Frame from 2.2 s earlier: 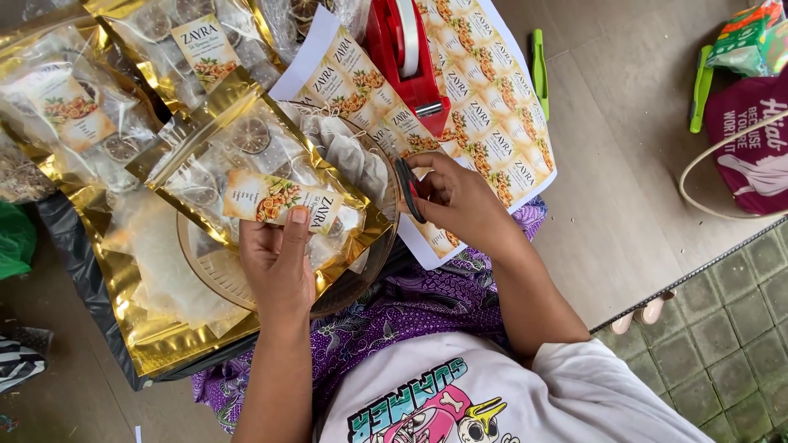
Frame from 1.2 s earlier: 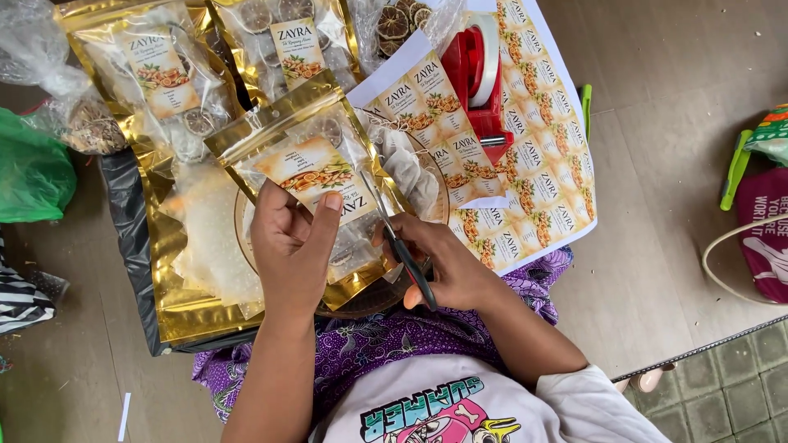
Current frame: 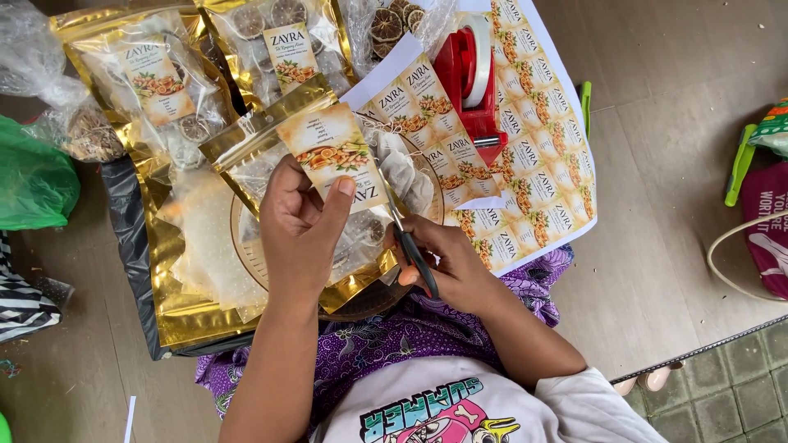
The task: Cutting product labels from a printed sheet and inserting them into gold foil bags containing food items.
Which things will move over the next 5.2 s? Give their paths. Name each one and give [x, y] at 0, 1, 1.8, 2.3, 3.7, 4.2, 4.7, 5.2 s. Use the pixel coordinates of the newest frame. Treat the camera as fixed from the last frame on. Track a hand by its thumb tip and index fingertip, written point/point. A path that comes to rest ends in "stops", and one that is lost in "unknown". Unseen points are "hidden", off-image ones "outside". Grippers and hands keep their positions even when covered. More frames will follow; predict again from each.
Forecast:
cut ZAYRA paper label: [332, 158] [364, 117] [325, 186] [350, 193] [382, 186] [399, 191] [447, 146] [444, 18]
black and red scissors: [401, 231] [468, 192] [456, 188] [451, 201] [453, 216] stops
gold foil bag of tea sachets and citrus slices: [308, 193] [308, 193] [308, 193] [308, 193] [322, 191] [328, 165] [325, 166] [349, 175]
left hand: [350, 177]/[337, 165] [377, 135]/[365, 123] [333, 211]/[326, 199] [361, 210]/[357, 203] [287, 203]/[245, 187] [312, 196]/[253, 148] [323, 190]/[253, 140] [348, 191]/[258, 133]
right hand: [393, 275]/[386, 241] [449, 222]/[470, 186] [446, 204]/[462, 211] [448, 206]/[461, 211] [391, 182]/[390, 171] [413, 189]/[401, 170] [456, 157]/[452, 138] [442, 35]/outside

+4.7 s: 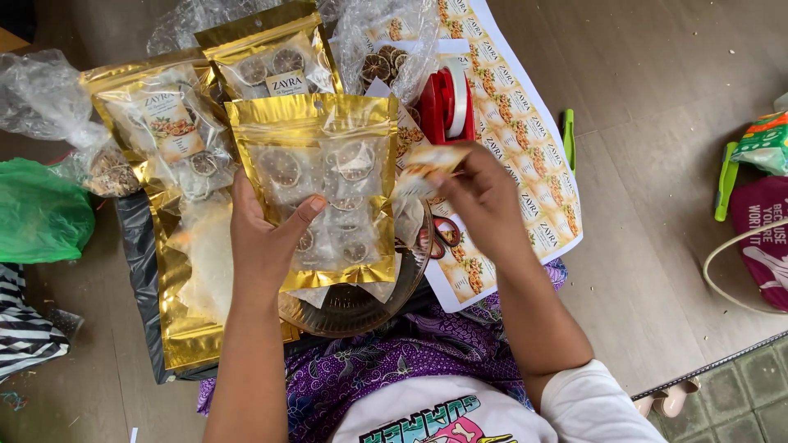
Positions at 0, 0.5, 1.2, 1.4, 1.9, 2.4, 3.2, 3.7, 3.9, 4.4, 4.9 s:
cut ZAYRA paper label: [428, 167] [412, 60] [379, 99] [377, 122] [352, 167] [353, 181] [347, 211] [353, 216] [349, 221] [348, 234] [346, 238]
gold foil bag of tea sachets and citrus slices: [323, 191] [343, 198] [351, 197] [351, 197] [344, 196] stops
left hand: [319, 211]/[256, 169] [340, 209]/[260, 162] [339, 213]/[269, 154] [341, 212]/[270, 155] [339, 207]/[266, 156] [296, 188]/[265, 160] [299, 188]/[270, 159] [304, 186]/[303, 158] [303, 186]/[300, 157] [303, 185]/[301, 157] [330, 237]/[273, 152]
right hand: [436, 176]/[433, 160] [413, 73]/[436, 18] [366, 100]/[356, 83] [360, 107]/[351, 110] [345, 174]/[332, 131] [352, 163]/[342, 139] [342, 183]/[341, 154] [348, 191]/[342, 165] [344, 193]/[337, 162] [347, 198]/[337, 172] [344, 183]/[331, 172]

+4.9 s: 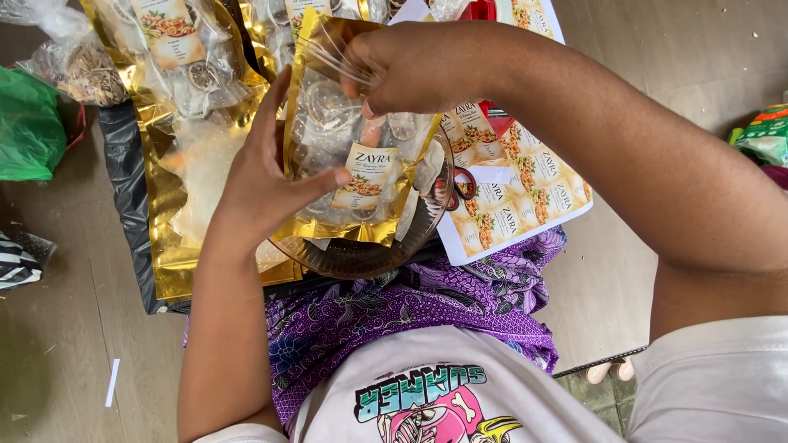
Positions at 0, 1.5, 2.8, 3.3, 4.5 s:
cut ZAYRA paper label: [364, 177] [365, 175] [346, 170] [353, 168] [354, 169]
gold foil bag of tea sachets and citrus slices: [358, 135] [340, 142] [319, 135] [335, 139] [334, 140]
left hand: [351, 172]/[289, 68] [330, 159]/[303, 118] [272, 96]/[254, 93] [301, 89]/[278, 76] [286, 82]/[274, 82]
right hand: [369, 114]/[353, 101] [340, 117]/[308, 75] [346, 66]/[347, 56] [330, 66]/[343, 61] [359, 61]/[361, 70]

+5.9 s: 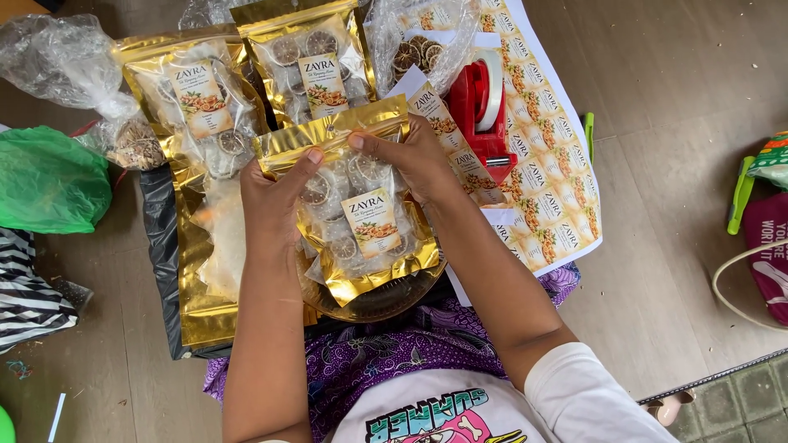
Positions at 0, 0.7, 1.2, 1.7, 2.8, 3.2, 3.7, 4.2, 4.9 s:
cut ZAYRA paper label: [372, 223] [367, 218] [363, 222] [362, 221] [353, 224] [360, 219] [360, 214] [361, 211] [363, 221]
gold foil bag of tea sachets and citrus slices: [351, 198] [351, 193] [346, 198] [346, 197] [332, 196] [336, 190] [335, 187] [334, 184] [343, 192]
left hand: [322, 154]/[306, 145] [285, 140]/[278, 159] [317, 146]/[302, 146] [294, 139]/[265, 88] [316, 146]/[303, 130] [282, 152]/[264, 139] [259, 153]/[248, 110] [257, 149]/[243, 126] [362, 128]/[321, 139]
right hand: [346, 140]/[358, 132] [361, 131]/[372, 127] [356, 138]/[367, 131] [353, 137]/[377, 118] [343, 135]/[340, 117] [360, 125]/[356, 116] [373, 107]/[372, 119] [383, 101]/[379, 107] [368, 118]/[365, 115]

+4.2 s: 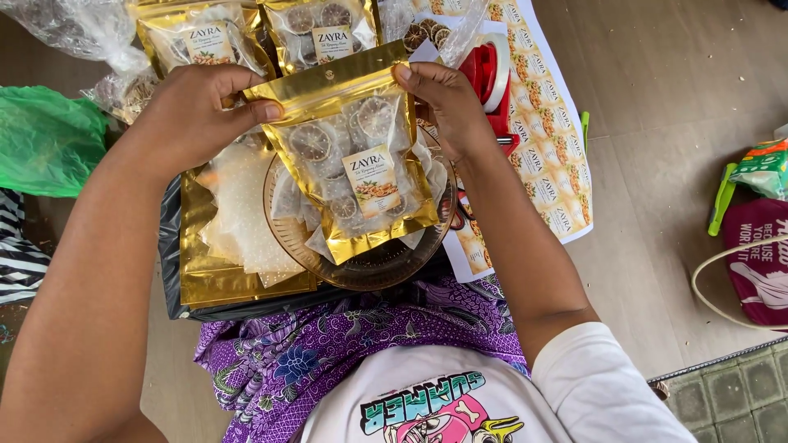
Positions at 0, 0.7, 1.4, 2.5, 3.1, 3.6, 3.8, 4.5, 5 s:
cut ZAYRA paper label: [372, 180] [376, 186] [378, 183] [378, 149] [358, 133] [361, 140] [361, 139] [358, 163] [368, 168]
gold foil bag of tea sachets and citrus slices: [347, 151] [359, 156] [355, 153] [359, 115] [320, 93] [328, 101] [324, 100] [323, 114] [340, 125]
left hand: [278, 109]/[262, 87] [382, 94]/[342, 100] [297, 111]/[273, 128] [301, 154]/[303, 154] [271, 151]/[289, 162] [270, 152]/[288, 167] [270, 157]/[287, 170] [266, 139]/[262, 187] [291, 139]/[294, 162]
right hand: [400, 73]/[395, 79] [388, 83]/[385, 82] [398, 76]/[395, 92] [435, 34]/[431, 54] [448, 80]/[411, 86] [419, 100]/[425, 120] [416, 100]/[419, 112] [421, 119]/[418, 85] [410, 103]/[411, 115]

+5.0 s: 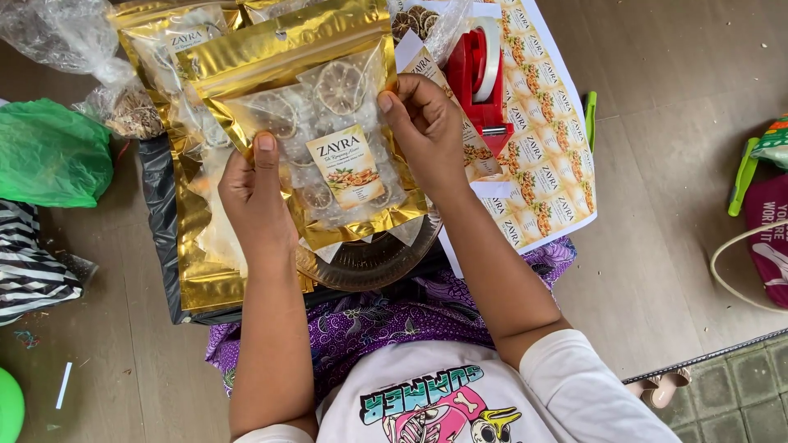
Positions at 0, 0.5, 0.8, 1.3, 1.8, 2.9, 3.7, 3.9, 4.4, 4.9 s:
cut ZAYRA paper label: [346, 166] [362, 177] [358, 179] [356, 171] [350, 177] [351, 187] [351, 180] [352, 172] [342, 175] [336, 183]
gold foil bag of tea sachets and citrus slices: [313, 123] [323, 131] [317, 131] [316, 126] [315, 135] [321, 146] [322, 144] [323, 134] [314, 133] [309, 139]
left hand: [265, 140]/[271, 163] [298, 179]/[286, 161] [296, 167]/[285, 154] [280, 148]/[278, 139] [281, 137]/[260, 123] [279, 144]/[273, 156] [283, 136]/[266, 125] [274, 139]/[256, 121] [289, 151]/[277, 148] [318, 146]/[224, 129]
right hand: [383, 97]/[386, 108] [377, 108]/[380, 115] [378, 112]/[381, 117] [378, 103]/[383, 116] [365, 113]/[373, 117] [374, 127]/[381, 131] [367, 117]/[378, 120] [372, 109]/[381, 114] [361, 119]/[375, 120] [353, 127]/[372, 131]

